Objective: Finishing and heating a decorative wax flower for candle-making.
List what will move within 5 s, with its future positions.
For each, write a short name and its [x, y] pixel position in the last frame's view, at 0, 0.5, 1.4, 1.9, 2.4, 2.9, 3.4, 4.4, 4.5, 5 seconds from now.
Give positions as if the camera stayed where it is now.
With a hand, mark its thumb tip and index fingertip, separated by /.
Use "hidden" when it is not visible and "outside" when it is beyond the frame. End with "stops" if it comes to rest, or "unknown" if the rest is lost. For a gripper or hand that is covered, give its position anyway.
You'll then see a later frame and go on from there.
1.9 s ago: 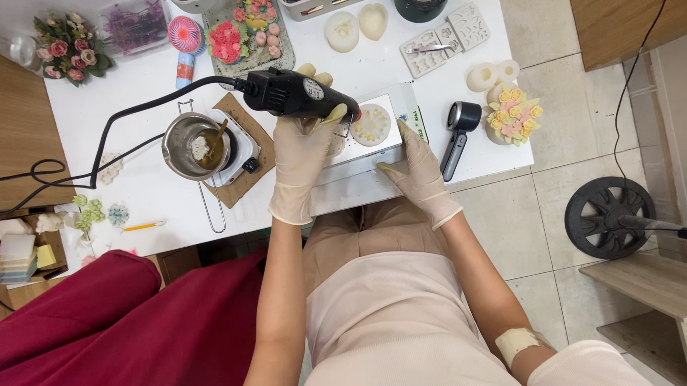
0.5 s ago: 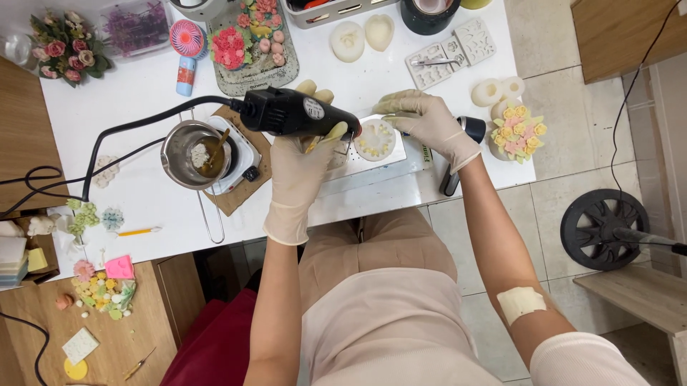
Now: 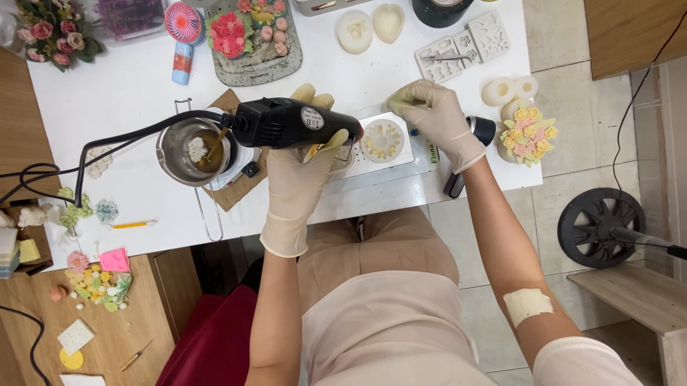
left hand: [342, 142]/[310, 92] [347, 141]/[314, 93] [347, 134]/[314, 86] [349, 122]/[316, 77] [351, 126]/[318, 81] [353, 133]/[320, 85] [354, 127]/[322, 81] [349, 123]/[315, 78] [347, 123]/[314, 76] [350, 130]/[315, 82]
right hand: [393, 114]/[390, 108] [391, 139]/[384, 129] [370, 90]/[368, 79] [370, 94]/[367, 83] [375, 95]/[375, 86] [386, 84]/[382, 76] [379, 97]/[373, 89] [383, 73]/[382, 68] [389, 62]/[389, 58] [391, 140]/[387, 126]

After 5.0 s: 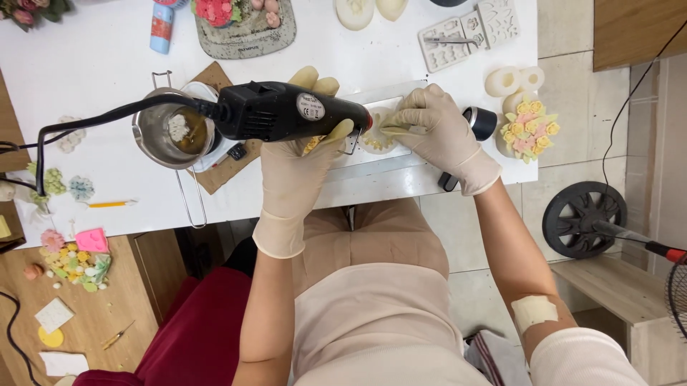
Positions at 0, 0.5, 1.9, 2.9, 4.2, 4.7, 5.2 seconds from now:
black heat gun: [290, 113] [293, 117] [295, 115] [297, 114] [301, 114] stops
left hand: [348, 131]/[311, 75] [349, 139]/[316, 83] [351, 139]/[319, 85] [350, 139]/[319, 86] stops
right hand: [390, 137]/[386, 123] [427, 116]/[419, 112] [414, 183]/[419, 179] [395, 136]/[404, 130] [414, 141]/[412, 130] [409, 148]/[407, 135] [405, 153]/[408, 135]

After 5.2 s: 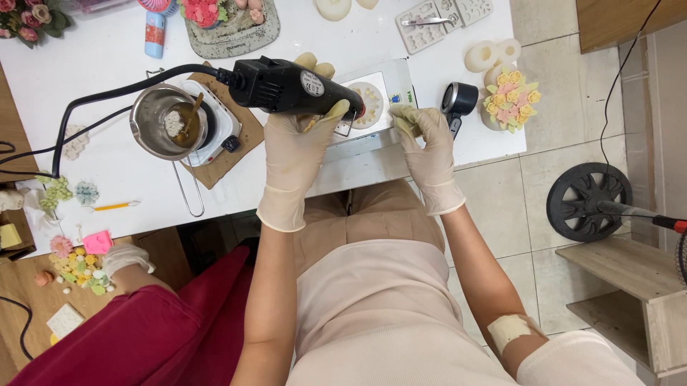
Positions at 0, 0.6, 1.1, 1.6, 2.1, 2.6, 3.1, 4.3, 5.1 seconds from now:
black heat gun: [294, 89] [297, 106] [327, 184] [328, 201] [310, 200] [311, 193] [305, 192] [318, 184] [306, 173]
left hand: [344, 111]/[312, 61] [347, 122]/[315, 73] [363, 180]/[342, 144] [362, 196]/[344, 163] [350, 190]/[324, 164] [344, 186]/[318, 161] [339, 186]/[310, 165] [349, 179]/[318, 157] [339, 167]/[304, 143]
right hand: [395, 126]/[395, 107] [392, 137]/[396, 115] [388, 146]/[397, 133] [391, 137]/[389, 69] [358, 125]/[377, 69] [374, 133]/[376, 58] [374, 141]/[400, 75] [385, 146]/[400, 89] [365, 147]/[402, 89]

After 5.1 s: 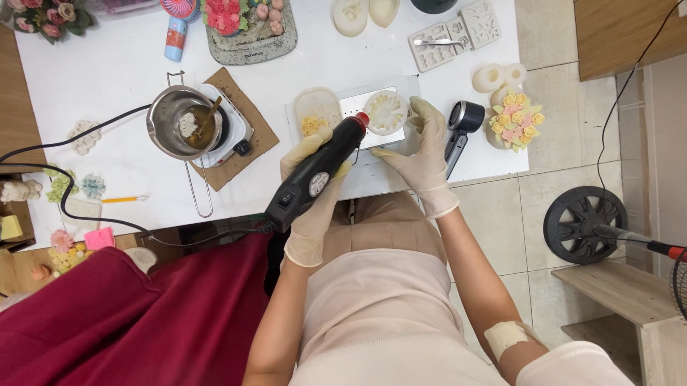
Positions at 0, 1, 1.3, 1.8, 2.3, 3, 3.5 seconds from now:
black heat gun: [318, 172] [292, 151] [292, 151] [290, 148] [288, 145] [290, 142] [306, 137]
left hand: [350, 168]/[318, 142] [332, 147]/[294, 120] [332, 145]/[296, 119] [329, 141]/[292, 115] [328, 141]/[294, 114] [329, 136]/[293, 109] [345, 136]/[314, 108]
right hand: [373, 153]/[412, 99] [376, 135]/[398, 89] [372, 150]/[398, 80] [359, 128]/[413, 85] [372, 142]/[394, 76] [360, 126]/[403, 72] [375, 158]/[416, 92]

